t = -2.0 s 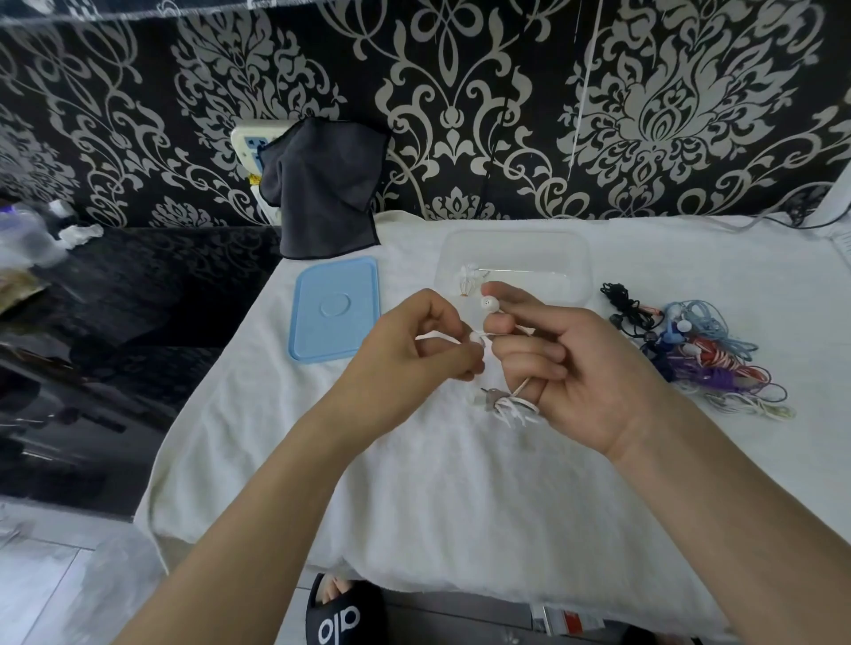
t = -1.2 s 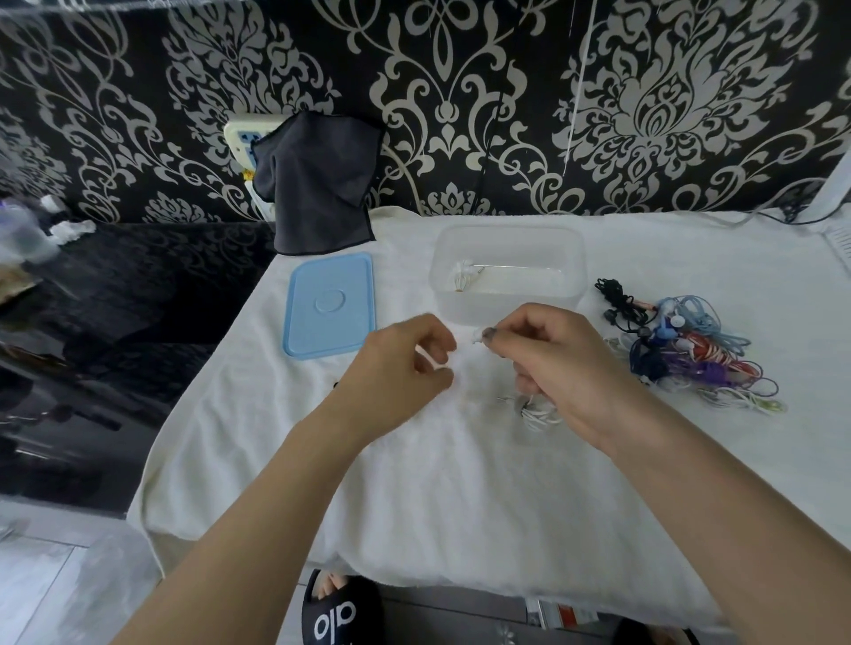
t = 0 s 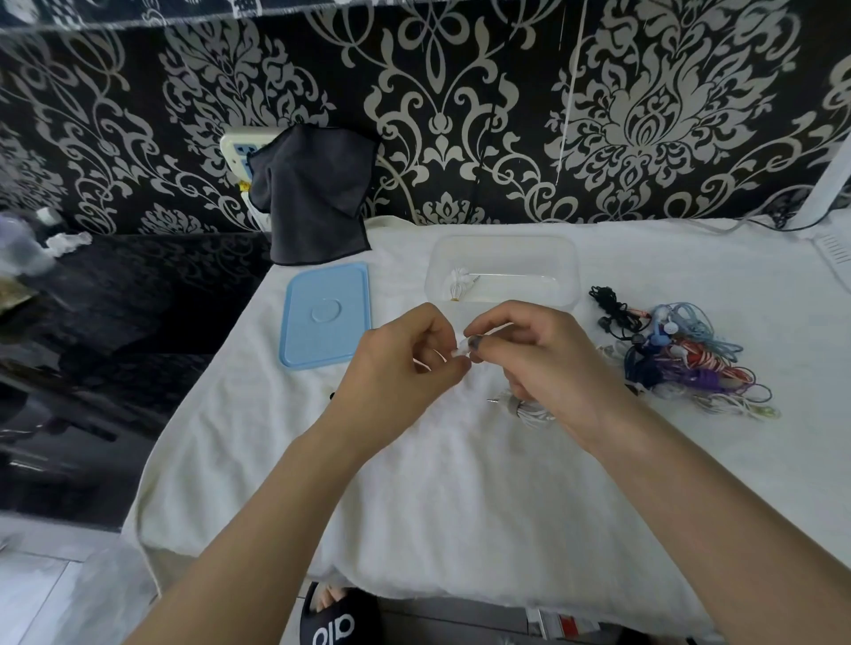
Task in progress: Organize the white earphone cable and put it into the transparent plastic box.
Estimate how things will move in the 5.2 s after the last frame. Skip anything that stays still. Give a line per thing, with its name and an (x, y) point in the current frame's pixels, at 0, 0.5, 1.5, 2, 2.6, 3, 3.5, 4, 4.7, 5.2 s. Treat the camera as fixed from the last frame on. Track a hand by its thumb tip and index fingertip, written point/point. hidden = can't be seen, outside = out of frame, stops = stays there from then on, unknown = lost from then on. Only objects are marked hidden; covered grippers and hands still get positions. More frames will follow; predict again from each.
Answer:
white earphones: (529, 406) (529, 404) (511, 400) (505, 403) (488, 406) (487, 410) (484, 410) (476, 406) (495, 347) (484, 264)
left hand: (467, 361)/(448, 354) (454, 353)/(463, 342) (460, 349)/(463, 335) (468, 340)/(463, 332) (461, 327)/(464, 327) (445, 309)/(461, 315) (459, 313)/(457, 314) (459, 304)/(460, 296) (412, 276)/(436, 285) (415, 261)/(427, 262)
right hand: (476, 342)/(467, 336) (482, 339)/(475, 334) (479, 335)/(476, 329) (476, 333)/(476, 329) (472, 330)/(470, 328) (471, 324)/(465, 318) (466, 322)/(468, 325) (468, 315)/(472, 316) (491, 259)/(493, 264) (462, 228)/(451, 229)

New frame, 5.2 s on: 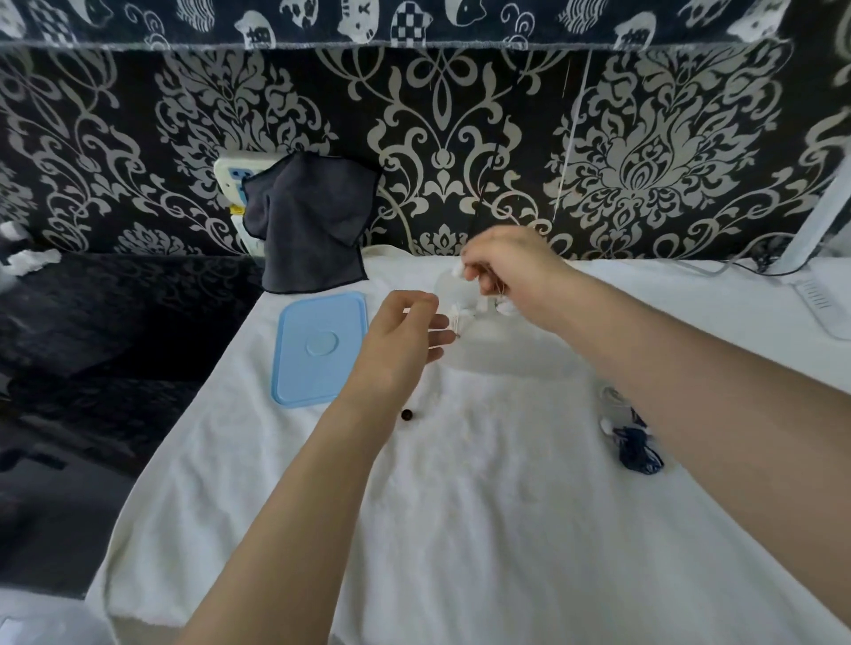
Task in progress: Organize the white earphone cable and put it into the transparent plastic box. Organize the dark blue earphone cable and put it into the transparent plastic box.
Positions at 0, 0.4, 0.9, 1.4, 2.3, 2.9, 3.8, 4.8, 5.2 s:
white earphones: (492, 303) (466, 327) stops
dark blue earphones: (637, 448) (637, 448) (637, 448) (637, 448) (637, 447) (581, 413) (496, 479) (483, 478) (490, 479)
black ear tip: hidden hidden hidden (332, 443) (332, 443) (332, 443) (332, 443) (332, 443) (356, 433)
left hand: (425, 300)/(437, 301) (417, 307)/(426, 306) (361, 381)/(384, 373) (444, 394)/(449, 390) (484, 442)/(477, 410) (526, 431)/(535, 422) (462, 469)/(440, 477) (316, 426)/(322, 424) (338, 436)/(337, 434)
right hand: (469, 265)/(458, 266) (472, 311)/(464, 308) (468, 330)/(480, 341) (572, 321)/(562, 312) (636, 432)/(647, 439) (613, 414)/(568, 402) (517, 440)/(481, 435) (412, 434)/(408, 429) (442, 414)/(417, 428)

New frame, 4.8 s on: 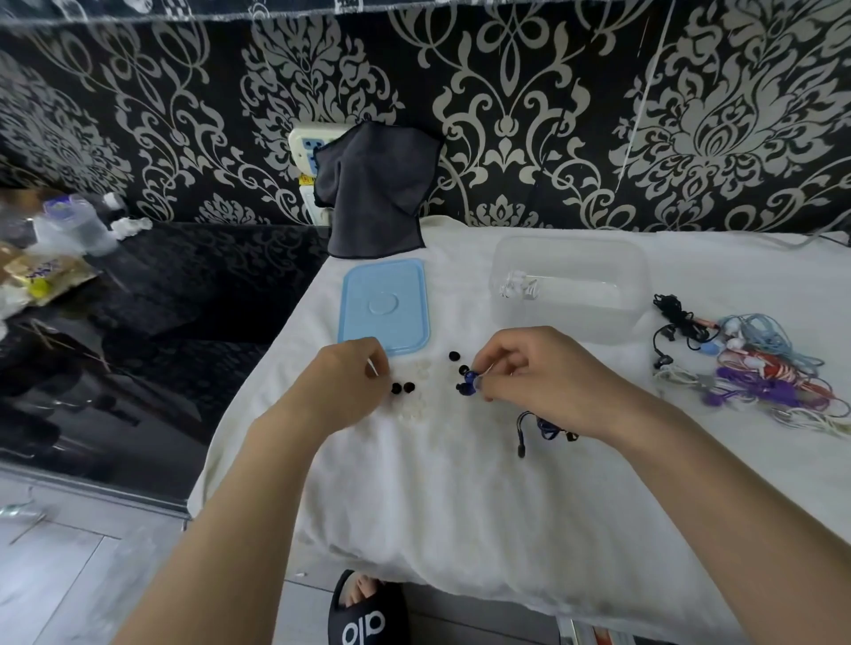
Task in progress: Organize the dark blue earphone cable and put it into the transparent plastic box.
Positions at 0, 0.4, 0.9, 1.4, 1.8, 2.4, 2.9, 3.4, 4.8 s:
dark blue earphones: (543, 423) (548, 426) (563, 433) (557, 407) (553, 398) (559, 386) (568, 381) (568, 378) (534, 386)
black ear tip: (396, 388) (419, 379) (452, 365) (490, 348) (495, 330) (502, 313) (510, 300) (509, 299) (511, 290)
left hand: (381, 373)/(386, 373) (400, 385)/(399, 383) (401, 363)/(406, 369) (474, 346)/(487, 349) (477, 330)/(488, 333) (487, 333)/(497, 312) (501, 315)/(510, 300) (500, 314)/(504, 301) (499, 304)/(501, 296)
right hand: (474, 379)/(471, 374) (503, 364)/(479, 375) (513, 359)/(494, 367) (519, 328)/(506, 334) (518, 319)/(508, 325) (524, 305)/(515, 312) (523, 300)/(522, 311) (521, 298)/(528, 307) (516, 291)/(516, 308)

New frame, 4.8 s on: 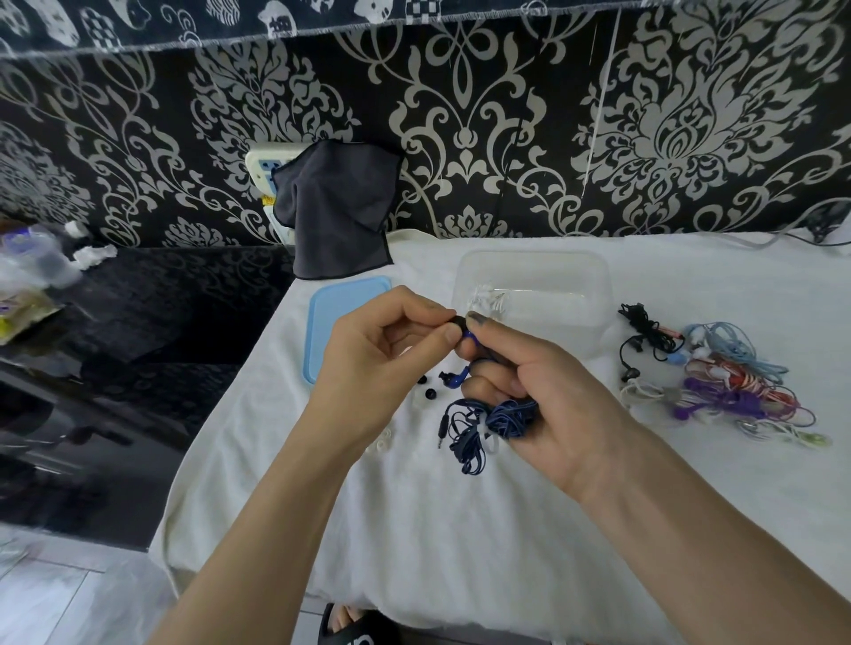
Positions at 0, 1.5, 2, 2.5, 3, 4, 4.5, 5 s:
dark blue earphones: (487, 420) (485, 417) (485, 427) (480, 428) (482, 423) (509, 404) stops
black ear tip: (457, 323) (466, 317) (461, 321) (462, 316) (457, 316) (462, 306) (466, 304) (459, 311)
left hand: (450, 335)/(449, 329) (461, 327)/(464, 327) (455, 337)/(451, 336) (454, 331)/(453, 319) (444, 327)/(450, 318) (447, 316)/(452, 311) (453, 317)/(458, 314) (462, 332)/(455, 316)
right hand: (466, 321)/(464, 342) (475, 308)/(482, 335) (467, 312)/(478, 339) (469, 309)/(436, 319) (472, 311)/(477, 329) (492, 306)/(485, 314) stops

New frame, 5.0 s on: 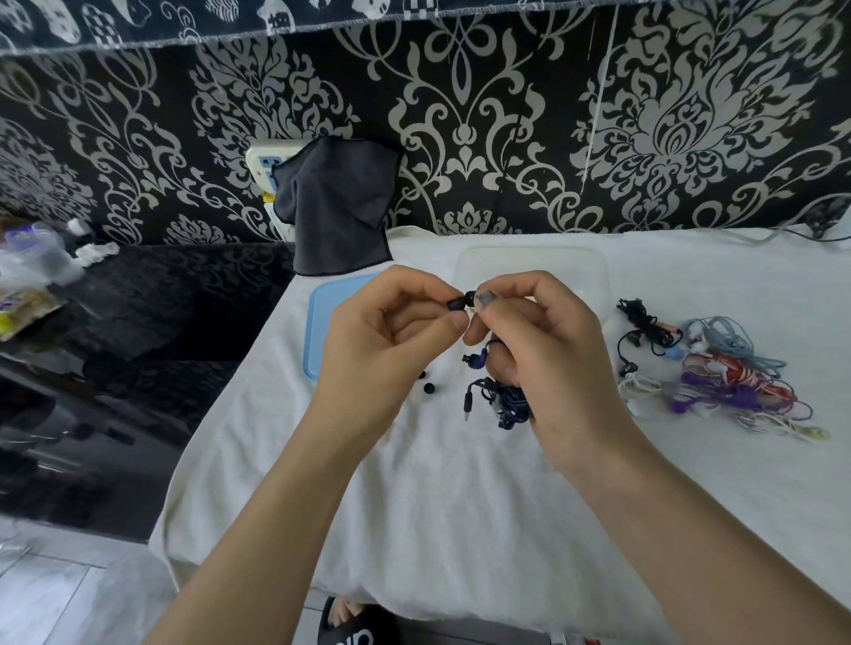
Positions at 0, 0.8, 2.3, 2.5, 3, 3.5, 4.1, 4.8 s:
dark blue earphones: (503, 399) (510, 401) (507, 409) (504, 410) (500, 409) (507, 403) (508, 409) (514, 421)
black ear tip: (456, 303) (453, 315) (462, 309) (464, 312) (472, 302) (476, 296) (471, 298) (471, 309)
left hand: (459, 324)/(452, 307) (459, 336)/(452, 318) (464, 322)/(449, 316) (467, 319)/(451, 317) (455, 301)/(458, 314) (470, 310)/(463, 308) (467, 308)/(450, 314) (466, 328)/(450, 329)
right hand: (487, 300)/(479, 303) (476, 312)/(479, 327) (479, 314)/(481, 337) (480, 316)/(480, 337) (487, 307)/(482, 324) (493, 303)/(488, 321) (490, 311)/(480, 325) (496, 313)/(486, 339)

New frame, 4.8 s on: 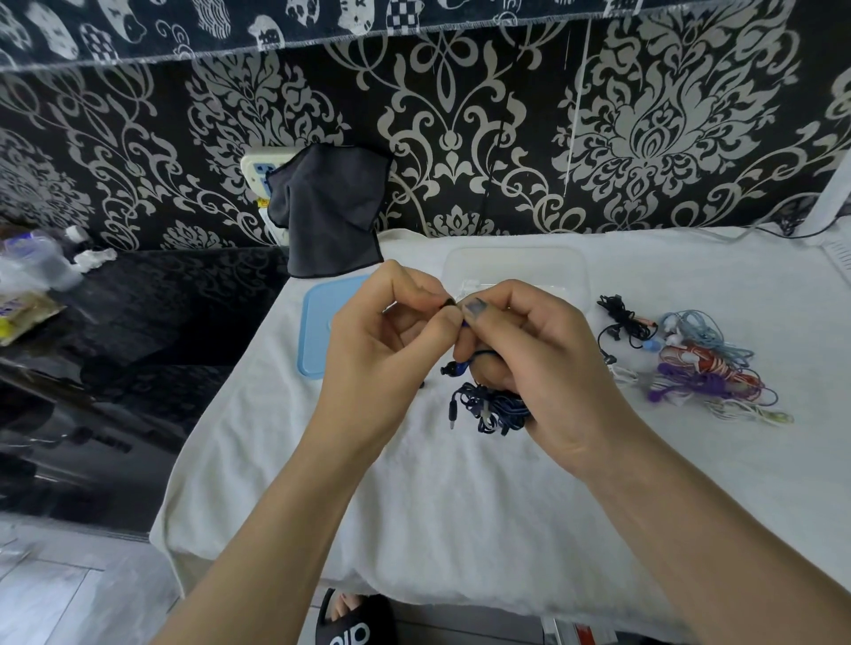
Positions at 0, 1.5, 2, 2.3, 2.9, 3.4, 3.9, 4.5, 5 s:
dark blue earphones: (492, 406) (489, 400) (499, 409) (505, 421) (503, 414) (509, 403) (510, 394) stops
black ear tip: (451, 303) (452, 292) (451, 312) (450, 323) (446, 324) (440, 309) (449, 310) (453, 312) (454, 320)
left hand: (448, 321)/(431, 321) (451, 312)/(447, 304) (447, 324)/(449, 306) (447, 341)/(446, 316) (455, 351)/(441, 322) (440, 316)/(436, 316) (443, 322)/(442, 314) (447, 331)/(447, 317) (443, 335)/(455, 315)
right hand: (474, 306)/(465, 330) (472, 300)/(463, 321) (473, 312)/(473, 338) (467, 323)/(474, 354) (469, 322)/(459, 342) (474, 320)/(449, 320) (481, 305)/(455, 291) (475, 309)/(466, 303) (474, 313)/(481, 328)

